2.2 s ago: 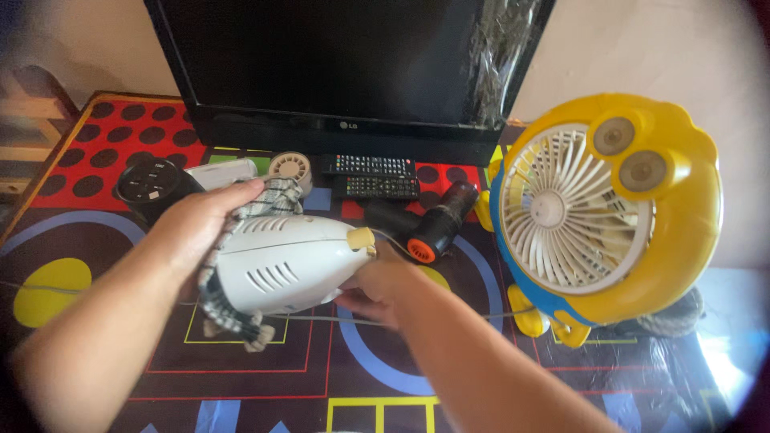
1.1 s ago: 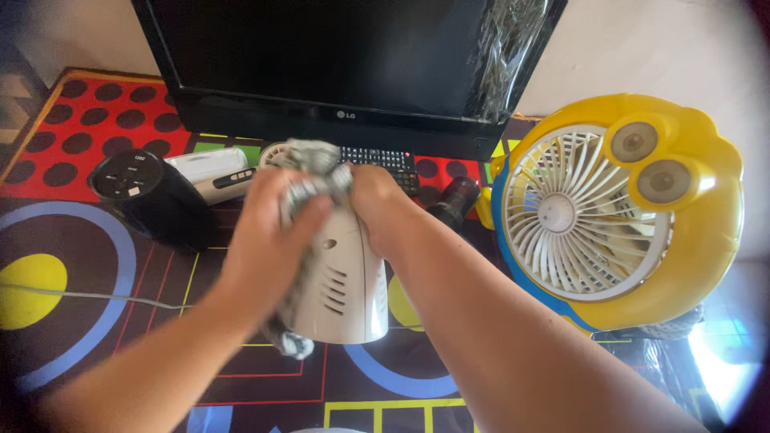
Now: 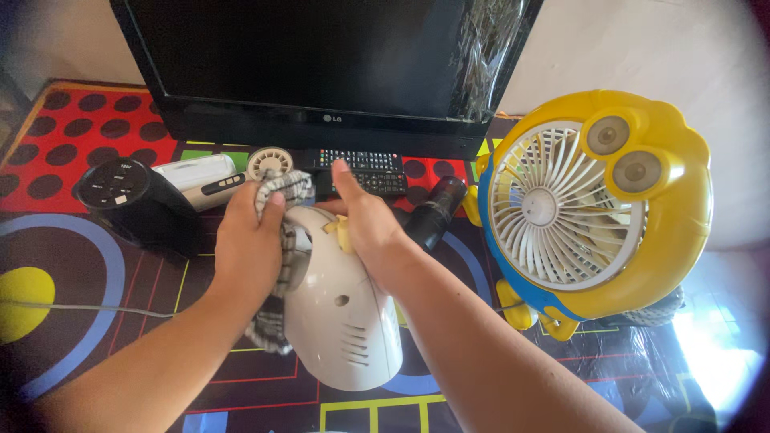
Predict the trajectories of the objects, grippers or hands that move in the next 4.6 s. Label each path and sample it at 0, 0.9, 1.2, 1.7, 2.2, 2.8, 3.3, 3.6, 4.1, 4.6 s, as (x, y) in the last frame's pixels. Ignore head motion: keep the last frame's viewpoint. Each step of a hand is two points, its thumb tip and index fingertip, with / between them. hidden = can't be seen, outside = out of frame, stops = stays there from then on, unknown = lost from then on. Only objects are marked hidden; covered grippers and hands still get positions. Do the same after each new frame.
white electric hand mixer: (339, 301) (350, 296) (359, 287) (334, 280) (333, 287) (332, 291) (329, 273) (343, 269) (328, 273) (325, 279)
black and white checkered cloth: (279, 241) (294, 217) (323, 204) (251, 233) (241, 336) (245, 345) (235, 314) (271, 316) (259, 238) (270, 228)
left hand: (280, 190)/(277, 184) (310, 225)/(312, 204) (338, 231)/(341, 214) (286, 238)/(294, 218) (289, 239)/(281, 232) (279, 275)/(284, 259) (257, 263)/(261, 245) (297, 245)/(295, 224) (278, 229)/(270, 208) (285, 224)/(272, 206)
right hand: (341, 166)/(310, 213) (346, 180)/(332, 207) (360, 183)/(345, 207) (322, 192)/(318, 214) (320, 195)/(312, 212) (302, 213)/(296, 204) (307, 198)/(305, 210) (312, 187)/(301, 200) (318, 204)/(301, 197) (316, 204)/(308, 207)

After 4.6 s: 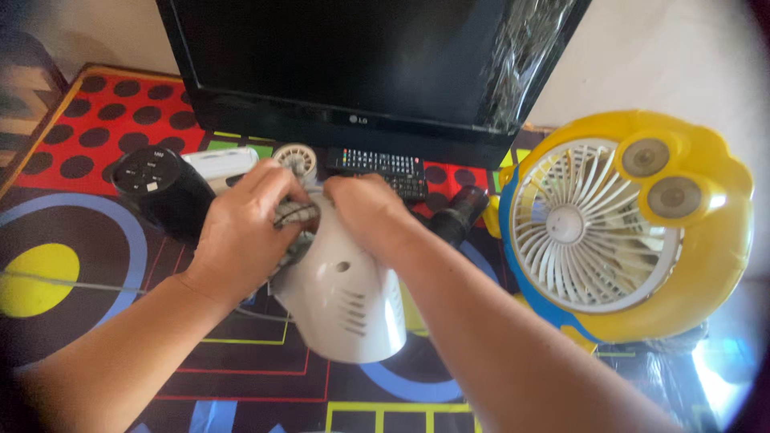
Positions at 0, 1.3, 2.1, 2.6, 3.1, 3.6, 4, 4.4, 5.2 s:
white electric hand mixer: (338, 279) (336, 325) (348, 293) (371, 263) (363, 253) (354, 245) (352, 243) (353, 250) (362, 247)
black and white checkered cloth: (289, 226) (257, 282) (294, 240) (323, 208) (326, 201) (305, 238) (294, 254) (332, 169) (333, 177)
left hand: (303, 223)/(292, 204) (295, 205)/(286, 200) (303, 206)/(301, 188) (317, 257)/(345, 233) (324, 228)/(358, 218) (333, 208)/(341, 208) (335, 203)/(338, 206) (393, 192)/(389, 184) (368, 266)/(367, 215)
right hand: (335, 204)/(326, 206) (341, 228)/(351, 181) (360, 199)/(345, 212) (393, 188)/(375, 195) (401, 184)/(387, 189) (395, 179)/(385, 182) (392, 177)/(386, 180) (391, 169)/(372, 179) (392, 180)/(377, 189)

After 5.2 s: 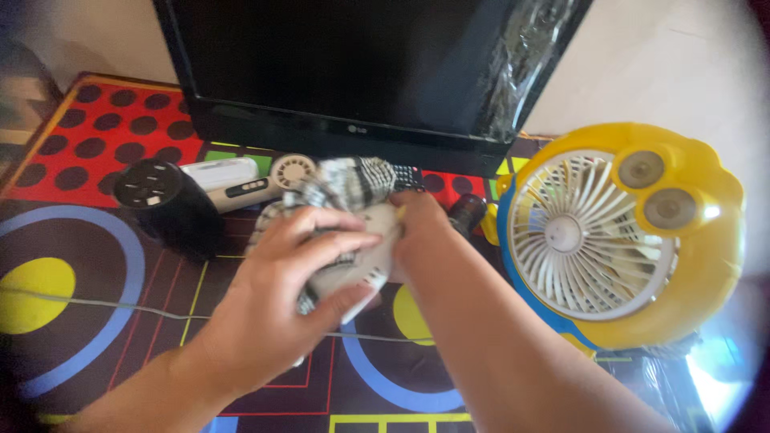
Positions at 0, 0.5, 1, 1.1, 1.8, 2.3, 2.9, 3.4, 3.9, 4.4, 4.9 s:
white electric hand mixer: (359, 259) (296, 245) (310, 258) (304, 234) (369, 215) (363, 229) (338, 230) (332, 222) (349, 225) (365, 211) (345, 229)
black and white checkered cloth: (331, 192) (261, 204) (280, 173) (289, 159) (347, 156) (358, 167) (366, 130) (355, 142) (369, 124) (338, 147) (296, 232)
left hand: (367, 283)/(365, 230) (278, 270)/(300, 187) (330, 211)/(336, 183) (308, 148)/(296, 152) (344, 187)/(333, 158) (371, 131)/(378, 129) (355, 136)/(357, 127) (344, 146)/(351, 118) (340, 144)/(354, 131) (341, 188)/(333, 187) (295, 180)/(303, 173)
right hand: (388, 191)/(373, 200) (359, 261)/(362, 197) (287, 256)/(322, 240) (284, 258)/(318, 235) (354, 210)/(361, 212) (357, 241)/(396, 195) (346, 226)/(332, 181) (338, 208)/(387, 198) (339, 220)/(403, 218) (345, 232)/(378, 213) (341, 228)/(395, 212)

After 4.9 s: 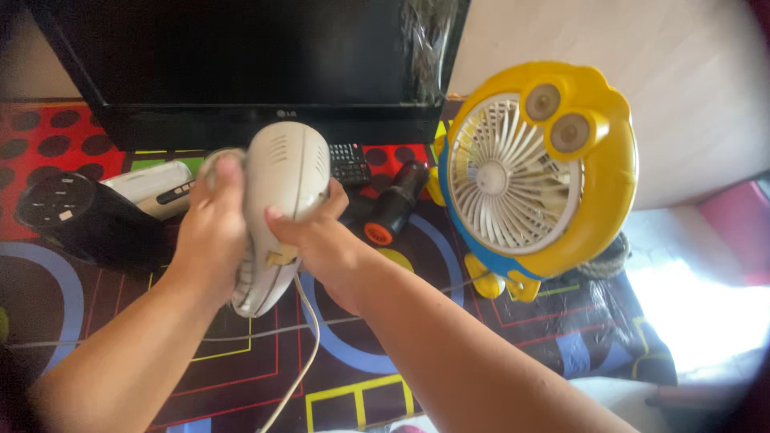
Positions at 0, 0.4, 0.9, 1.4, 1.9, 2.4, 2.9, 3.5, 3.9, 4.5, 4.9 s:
white electric hand mixer: (282, 210) (271, 205) (273, 209) (303, 219) (297, 212) (296, 213) (295, 218) (298, 214) (291, 218) (295, 219) (297, 222)
black and white checkered cloth: (235, 223) (237, 251) (220, 166) (250, 238) (251, 235) (231, 249) (222, 262) (227, 267) (229, 265) (233, 254) (220, 262)
left hand: (219, 169)/(234, 164) (203, 200)/(215, 192) (241, 150)/(245, 124) (247, 142)/(274, 174) (223, 160)/(259, 180) (258, 146)/(288, 173) (253, 156)/(284, 193) (261, 157)/(281, 197) (246, 165)/(271, 193) (260, 149)/(289, 180) (256, 168)/(277, 195)
right hand: (270, 209)/(335, 189) (267, 193)/(324, 180) (318, 161)/(308, 170) (280, 229)/(352, 191) (296, 278)/(325, 183) (304, 284)/(319, 177) (310, 292)/(315, 183) (307, 283)/(318, 183) (308, 289)/(317, 187) (311, 288)/(313, 188) (315, 291)/(311, 188)

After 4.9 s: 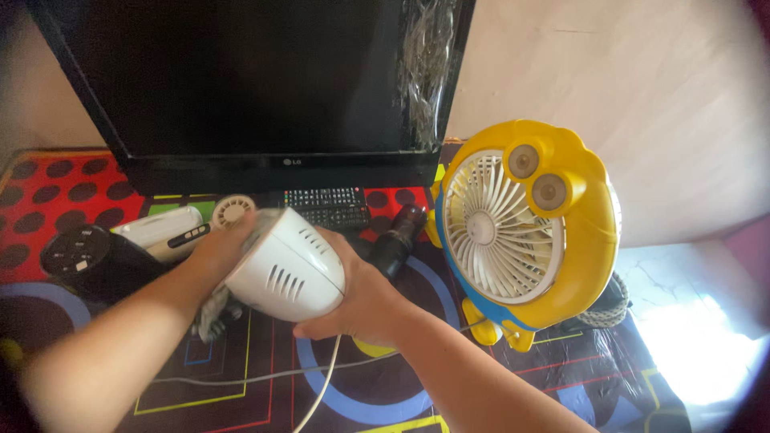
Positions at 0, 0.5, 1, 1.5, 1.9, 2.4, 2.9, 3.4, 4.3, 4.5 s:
white electric hand mixer: (289, 267) (301, 258) (309, 247) (325, 234) (322, 240) (320, 243) (322, 242) (324, 240) (243, 333) (257, 351)
black and white checkered cloth: (220, 301) (236, 277) (260, 270) (277, 240) (270, 211) (270, 220) (271, 220) (261, 212) (257, 250) (267, 256)
left hand: (257, 211)/(278, 234) (253, 206)/(276, 225) (234, 216)/(258, 227) (255, 193)/(279, 206) (256, 199)/(277, 195) (255, 216)/(276, 221) (254, 211)/(274, 212) (261, 206)/(282, 223) (254, 233)/(251, 242) (261, 245)/(270, 269)
right hand: (303, 335)/(305, 233) (305, 324)/(319, 229) (308, 305)/(324, 223) (307, 274)/(345, 223) (311, 276)/(347, 232) (308, 273)/(343, 233) (307, 275)/(344, 236) (295, 278)/(347, 235) (290, 387)/(243, 274) (309, 386)/(276, 292)

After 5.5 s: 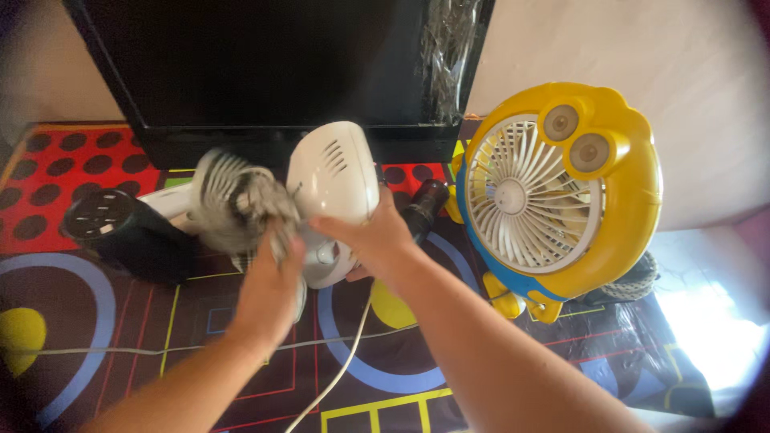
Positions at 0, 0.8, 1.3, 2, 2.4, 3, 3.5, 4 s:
white electric hand mixer: (331, 198) (336, 197) (222, 303) (158, 301) (171, 298) (138, 297) stops
black and white checkered cloth: (244, 210) (264, 240) (10, 217) outside (66, 209) (209, 219) (304, 280) (278, 264)
black hair dryer with orange end: (421, 210) (421, 210) (421, 210) (421, 210) (421, 210) (421, 210) (391, 217) (339, 224)
left hand: (309, 239)/(292, 201) (240, 203)/(255, 271) outside outside unknown
right hand: (312, 222)/(365, 188) (318, 202)/(368, 211) (264, 221)/(258, 241) (236, 211)/(220, 237) (257, 224)/(222, 266) (352, 245)/(380, 220) (377, 242)/(428, 232) (353, 221)/(385, 213)

